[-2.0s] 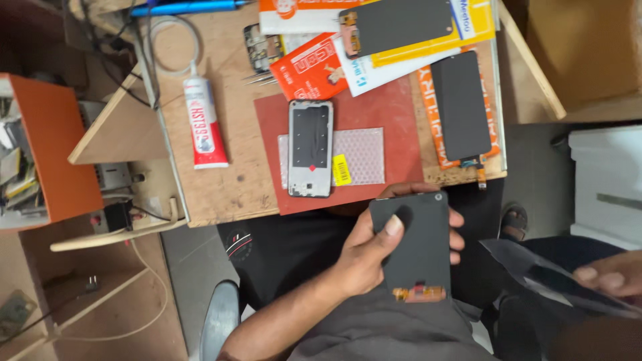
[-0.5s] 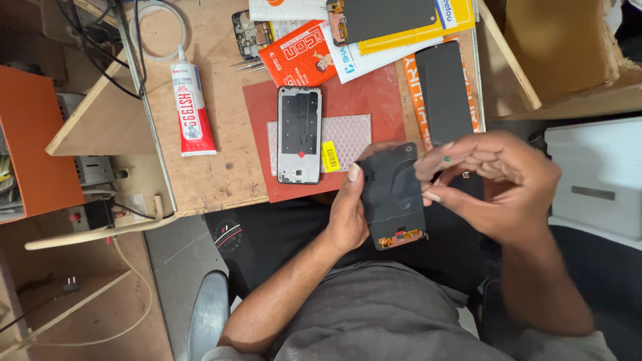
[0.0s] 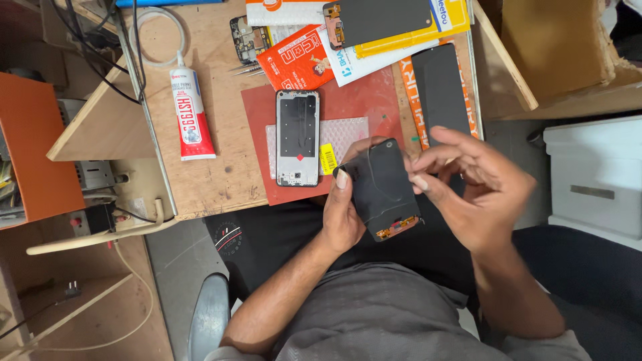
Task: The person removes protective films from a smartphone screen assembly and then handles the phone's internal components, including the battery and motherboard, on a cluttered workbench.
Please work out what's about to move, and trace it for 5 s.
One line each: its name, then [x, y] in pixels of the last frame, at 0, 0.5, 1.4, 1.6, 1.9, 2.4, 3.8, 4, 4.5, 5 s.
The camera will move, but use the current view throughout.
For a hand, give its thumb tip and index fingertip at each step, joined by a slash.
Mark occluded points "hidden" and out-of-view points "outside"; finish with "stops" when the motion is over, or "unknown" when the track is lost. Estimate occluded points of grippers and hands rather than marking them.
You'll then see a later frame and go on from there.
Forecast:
black phone screen assembly with orange flex connector: [382, 191] [360, 176] [326, 175] [304, 176] [240, 196] [229, 211] [256, 199] [258, 198] [268, 192] [273, 196]
clear protective film with green tab: [386, 180] [360, 171] [318, 163] [296, 165] [226, 190] [208, 205] [253, 196] [256, 193] [264, 207] [290, 185]
small red pull-tab sticker: [396, 226] [387, 221] [374, 214] [365, 220] [340, 180] [309, 128] stops
left hand: [345, 172]/[387, 146] [335, 173]/[347, 126] [277, 163]/[315, 124] [249, 167]/[285, 127] [177, 199]/[208, 152] [175, 217]/[200, 172] [218, 213]/[231, 154] [222, 207]/[235, 149] [192, 199]/[252, 142] [204, 191]/[271, 142]
right hand: [417, 176]/[437, 134] [362, 211]/[380, 190] [380, 217]/[383, 212] [370, 219]/[374, 215] [342, 160]/[348, 158] [311, 134]/[312, 123] [298, 193]/[295, 174] [296, 194]/[297, 183] [318, 211]/[321, 203] [340, 209]/[339, 194]

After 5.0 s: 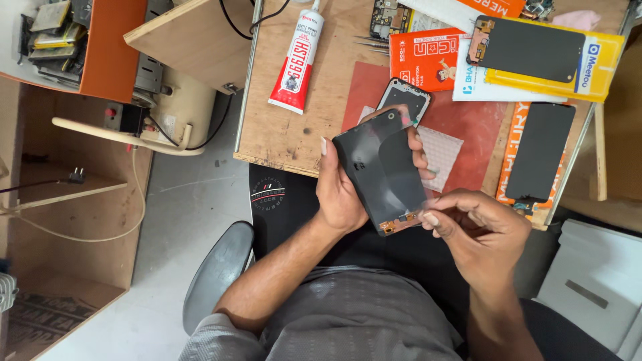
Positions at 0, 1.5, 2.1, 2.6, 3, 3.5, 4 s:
black phone screen assembly with orange flex connector: [381, 172] [402, 184] [408, 194] stops
clear protective film with green tab: [386, 168] [414, 223] [412, 214] [414, 202] stops
left hand: [317, 138]/[401, 120] [333, 160]/[428, 134] [344, 159]/[445, 146] [342, 159]/[440, 150] stops
right hand: [429, 212]/[435, 197] [449, 201]/[446, 198] [435, 190]/[437, 183] [438, 180]/[443, 174] [442, 177]/[446, 172] stops

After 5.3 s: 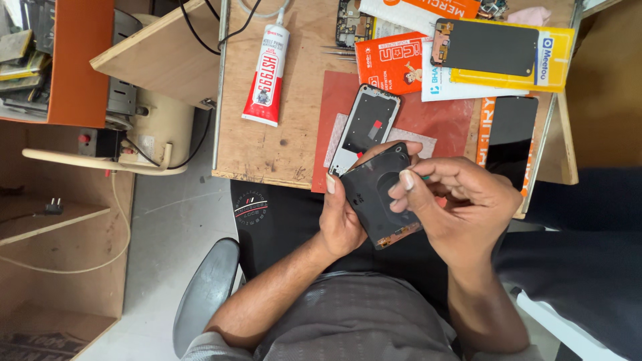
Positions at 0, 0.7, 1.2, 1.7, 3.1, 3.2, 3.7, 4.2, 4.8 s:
black phone screen assembly with orange flex connector: [383, 196] [389, 196] [378, 192] [382, 198] [383, 200] [383, 200] [384, 201] [380, 197] [497, 203]
clear protective film with green tab: [387, 199] [390, 199] [392, 219] [391, 213] [387, 206] [387, 206] [388, 206] [381, 204] [509, 193]
left hand: [326, 176]/[404, 150] [333, 186]/[405, 150] [318, 171]/[402, 149] [314, 181]/[406, 157] [318, 175]/[406, 157] [318, 176]/[405, 157] [320, 178]/[407, 158] [316, 184]/[394, 156] [458, 165]/[500, 167]
right hand: [406, 174]/[412, 167] [405, 169]/[409, 163] [416, 227]/[428, 226] [418, 189]/[418, 188] [414, 178]/[413, 178] [413, 178]/[413, 177] [412, 179]/[413, 177] [400, 172]/[405, 170] [521, 182]/[523, 185]

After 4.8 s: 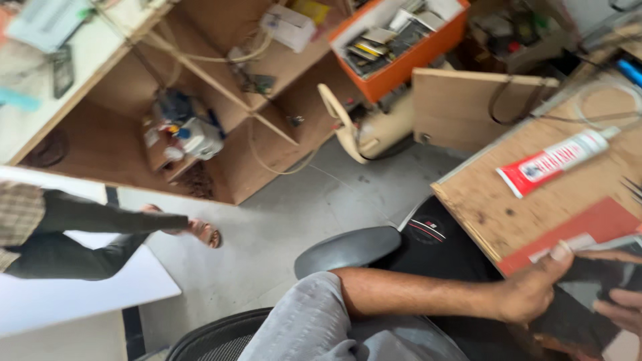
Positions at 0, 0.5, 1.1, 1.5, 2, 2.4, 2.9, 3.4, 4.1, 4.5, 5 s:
black phone screen assembly with orange flex connector: [592, 299] [455, 231] [472, 236] [476, 236] [486, 239] [499, 245] [497, 249] [510, 250] stops
clear protective film with green tab: [598, 299] [458, 235] [471, 240] [475, 239] [497, 249] [513, 276] [518, 250] [542, 330] [514, 267] [513, 262] [511, 261]
left hand: [560, 247]/[603, 266] [400, 213]/[476, 198] [416, 212]/[496, 200] [420, 211]/[498, 201] [425, 192]/[519, 201] [441, 194]/[536, 213] [440, 201]/[533, 216] [450, 209]/[550, 219] stops
right hand: [616, 292]/[617, 296] [484, 218]/[489, 212] [496, 222]/[505, 217] [501, 224]/[508, 220] [539, 244]/[543, 242] [547, 263]/[537, 265] [555, 267]/[572, 268] [609, 353]/[622, 348] [569, 256]/[567, 250] [564, 253]/[565, 246] [559, 250]/[559, 246]

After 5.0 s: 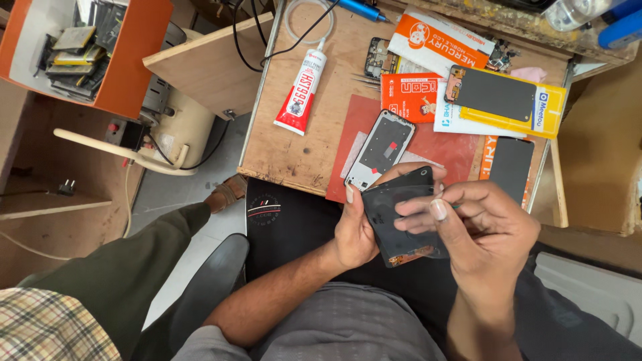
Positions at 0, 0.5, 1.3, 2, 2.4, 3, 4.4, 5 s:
left hand: [339, 184]/[430, 178] [340, 183]/[430, 173] [343, 183]/[430, 171] [366, 190]/[432, 173] [369, 191]/[433, 179] [375, 193]/[433, 179] [380, 200]/[431, 179] [376, 200]/[431, 181]
right hand: [439, 202]/[440, 198] [441, 201]/[440, 197] [439, 199]/[439, 196] [440, 198]/[440, 195] [436, 200]/[439, 196] [432, 201]/[434, 195] [429, 191]/[434, 189] [428, 192]/[433, 190]

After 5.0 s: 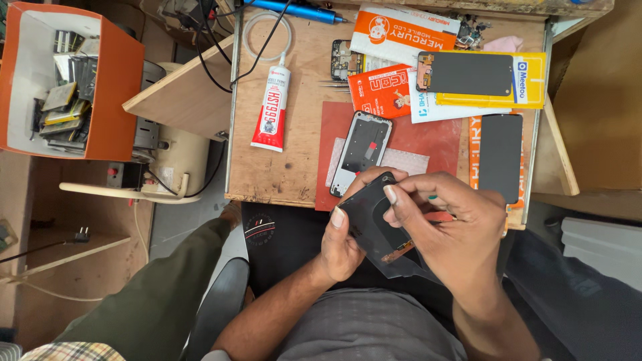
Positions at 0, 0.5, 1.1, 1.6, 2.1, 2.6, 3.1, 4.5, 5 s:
black phone screen assembly with orange flex connector: [380, 219] [381, 219] [381, 221] [370, 211] [360, 202] [361, 200] [362, 202] [366, 202] [368, 205]
clear protective film with green tab: [385, 227] [385, 226] [385, 226] [373, 209] [364, 203] [362, 199] [362, 204] [365, 202] [368, 205]
left hand: [336, 209]/[398, 177] [337, 208]/[397, 176] [334, 208]/[399, 183] [314, 191]/[387, 160] [307, 190]/[374, 151] [306, 189]/[373, 146] [305, 188]/[373, 147] [361, 204]/[379, 150] [373, 213]/[385, 149]
right hand: [394, 190]/[399, 187] [391, 190]/[398, 185] [393, 190]/[412, 193] [437, 214]/[454, 172] [398, 243]/[405, 222] [400, 237]/[402, 214] [401, 237]/[404, 212] [397, 236]/[413, 195] [398, 236]/[415, 196]

